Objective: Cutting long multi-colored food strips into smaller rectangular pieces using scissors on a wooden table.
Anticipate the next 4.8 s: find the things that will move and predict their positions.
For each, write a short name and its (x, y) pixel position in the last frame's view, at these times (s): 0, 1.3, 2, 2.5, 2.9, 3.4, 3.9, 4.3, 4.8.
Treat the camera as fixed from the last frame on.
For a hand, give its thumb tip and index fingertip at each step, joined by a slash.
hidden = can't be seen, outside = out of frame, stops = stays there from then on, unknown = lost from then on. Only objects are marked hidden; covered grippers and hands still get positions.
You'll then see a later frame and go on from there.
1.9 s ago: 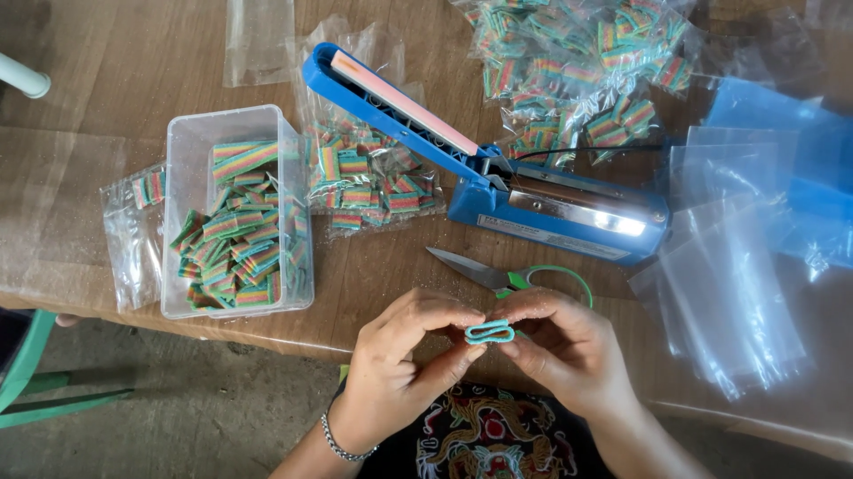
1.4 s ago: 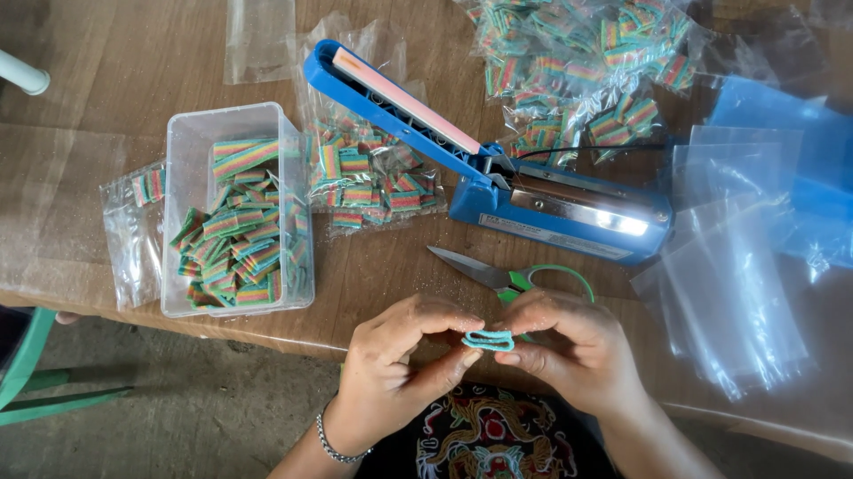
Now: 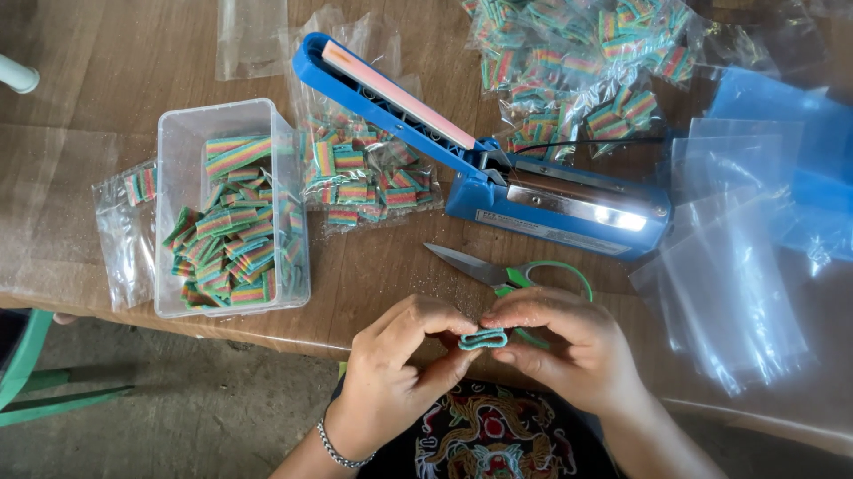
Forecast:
folded rainbow candy strip: (484, 339) (484, 343) (485, 347) (449, 326) (428, 312) (423, 273) (439, 290) (449, 305) (440, 297)
green-handled scissors: (510, 278) (510, 278) (510, 278) (510, 278) (513, 282) (568, 355) (529, 403) (518, 389) (543, 341)
left hand: (476, 345)/(471, 332) (480, 351)/(470, 336) (483, 359)/(475, 332) (451, 338)/(442, 320) (417, 322)/(421, 303) (410, 283)/(422, 273) (426, 297)/(436, 288) (441, 315)/(442, 302) (443, 313)/(437, 297)
right hand: (495, 356)/(489, 322) (496, 345)/(487, 329) (494, 354)/(491, 330) (543, 340)/(549, 284) (548, 316)/(547, 289) (637, 409)/(569, 408) (603, 443)/(541, 444) (578, 421)/(528, 432) (562, 395)/(534, 385)

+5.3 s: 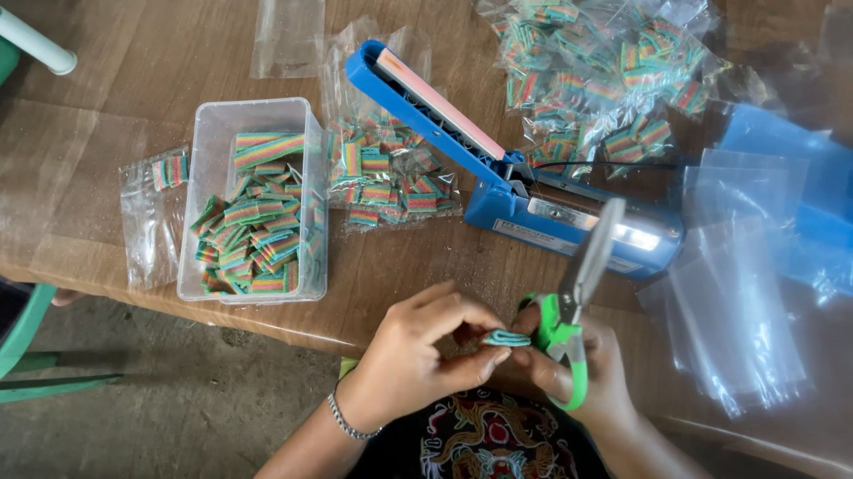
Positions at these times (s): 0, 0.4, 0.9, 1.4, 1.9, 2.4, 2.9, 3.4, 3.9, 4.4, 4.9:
folded rainbow candy strip: (505, 339) (498, 322) (478, 323) (489, 345) (471, 375) (461, 385) (466, 397) (470, 395) (450, 374) (236, 271) (241, 218)
green-handled scissors: (565, 311) (575, 311) (596, 405) (596, 412) (585, 411) (566, 421) (569, 432) (571, 435) (596, 395) (605, 313) (589, 326)
left hand: (504, 347)/(497, 332) (500, 337)/(497, 317) (477, 340)/(482, 317) (482, 358)/(492, 337) (461, 385)/(479, 368) (454, 393)/(470, 382) (459, 404)/(474, 398) (462, 410)/(476, 400) (443, 380)/(454, 373) (220, 270)/(225, 261) (221, 222)/(221, 208)
right hand: (517, 356)/(517, 343) (519, 348)/(520, 322) (627, 457)/(568, 412) (623, 456)/(584, 433) (610, 457)/(594, 441) (577, 457)/(579, 447) (592, 460)/(567, 408) (592, 468)/(565, 412) (596, 433)/(584, 429) (593, 345)/(605, 320) (572, 346)/(594, 318)

